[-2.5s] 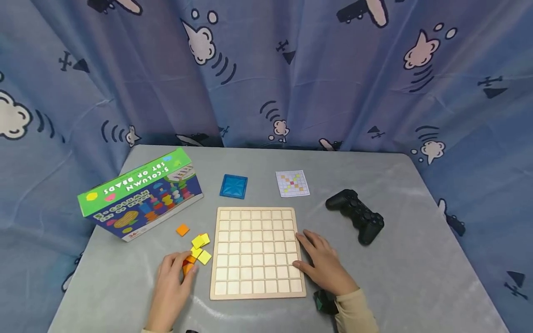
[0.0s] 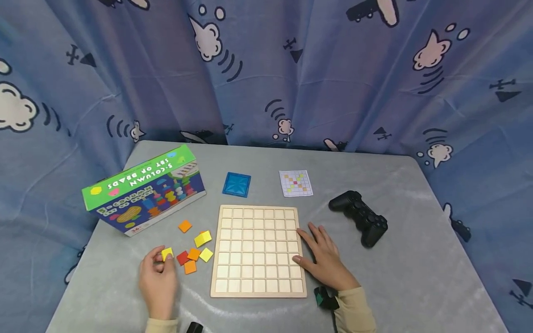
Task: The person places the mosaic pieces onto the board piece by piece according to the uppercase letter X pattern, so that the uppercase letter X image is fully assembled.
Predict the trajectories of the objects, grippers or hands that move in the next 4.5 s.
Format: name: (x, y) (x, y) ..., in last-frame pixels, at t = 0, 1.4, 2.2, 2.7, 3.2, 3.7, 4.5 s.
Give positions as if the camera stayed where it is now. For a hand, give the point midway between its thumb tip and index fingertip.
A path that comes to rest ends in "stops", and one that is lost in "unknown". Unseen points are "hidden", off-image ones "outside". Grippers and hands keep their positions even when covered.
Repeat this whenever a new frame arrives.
yellow square mosaic tile: (167, 253) (232, 218) (234, 221) stops
left hand: (176, 250) (240, 218) (243, 220) stops

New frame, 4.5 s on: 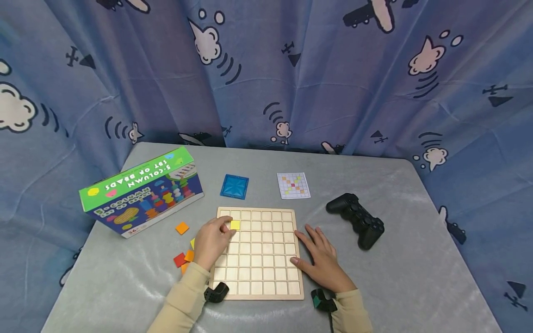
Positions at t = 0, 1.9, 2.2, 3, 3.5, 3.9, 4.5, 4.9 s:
yellow square mosaic tile: hidden (193, 244) (192, 239) (210, 229) (234, 216) (252, 208) (277, 222) (278, 223)
left hand: (243, 225) (207, 242) (206, 237) (222, 228) (246, 214) (264, 208) (288, 221) (289, 223)

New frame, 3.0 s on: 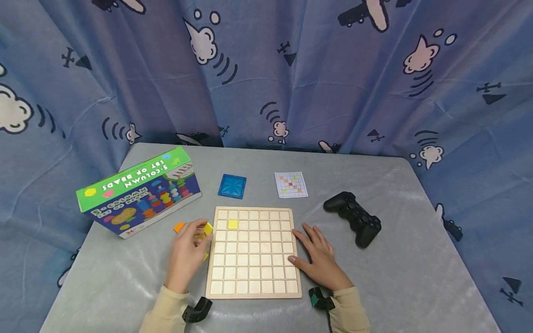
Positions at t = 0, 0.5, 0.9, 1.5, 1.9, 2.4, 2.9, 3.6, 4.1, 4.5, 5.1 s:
yellow square mosaic tile: (207, 228) (232, 216) (250, 207) (275, 221) stops
left hand: (219, 227) (244, 214) (261, 207) (285, 220) (286, 221) (286, 223) (287, 223) (288, 223) (290, 223) (274, 237) (203, 264)

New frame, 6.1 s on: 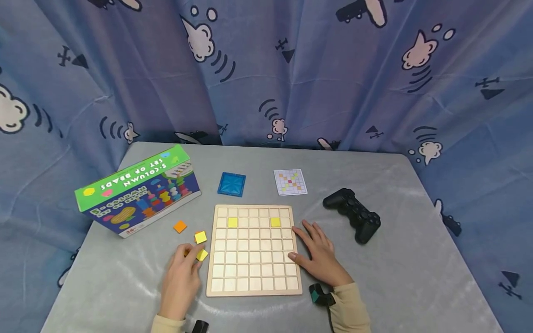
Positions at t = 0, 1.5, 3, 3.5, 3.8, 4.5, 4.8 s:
yellow square mosaic tile: (202, 254) (231, 231) (243, 232) stops
left hand: (212, 254) (240, 230) (253, 232) (253, 233) (253, 233) (253, 233) (247, 232)

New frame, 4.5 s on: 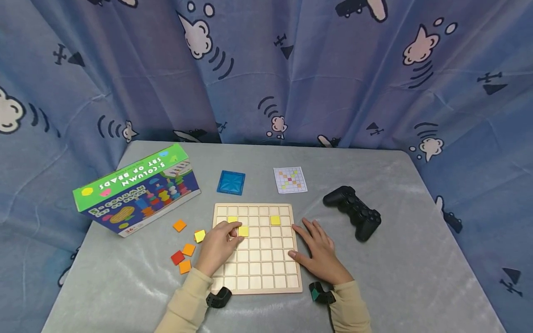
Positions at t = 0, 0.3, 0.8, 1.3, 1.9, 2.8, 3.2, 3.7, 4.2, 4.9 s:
orange square mosaic tile: (179, 226) (179, 226) (179, 226) (180, 226) (179, 227) (199, 215) (223, 212) (249, 218) (261, 228) (264, 231)
left hand: (253, 231) (246, 231) (201, 226) (194, 225) (192, 225) (211, 213) (235, 210) (262, 217) (273, 227) (276, 231)

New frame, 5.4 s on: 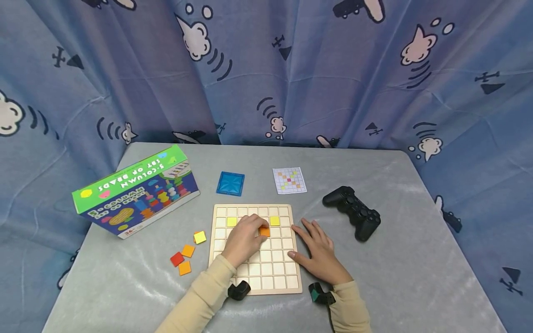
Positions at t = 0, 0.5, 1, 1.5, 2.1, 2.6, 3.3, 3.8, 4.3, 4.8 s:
yellow square mosaic tile: (200, 237) (200, 237) (200, 237) (200, 237) (200, 237) (199, 237) (205, 235) (229, 236) (248, 238) (253, 241)
left hand: (277, 231) (277, 232) (268, 231) (230, 229) (214, 237) (213, 237) (219, 233) (243, 235) (261, 239) (266, 242)

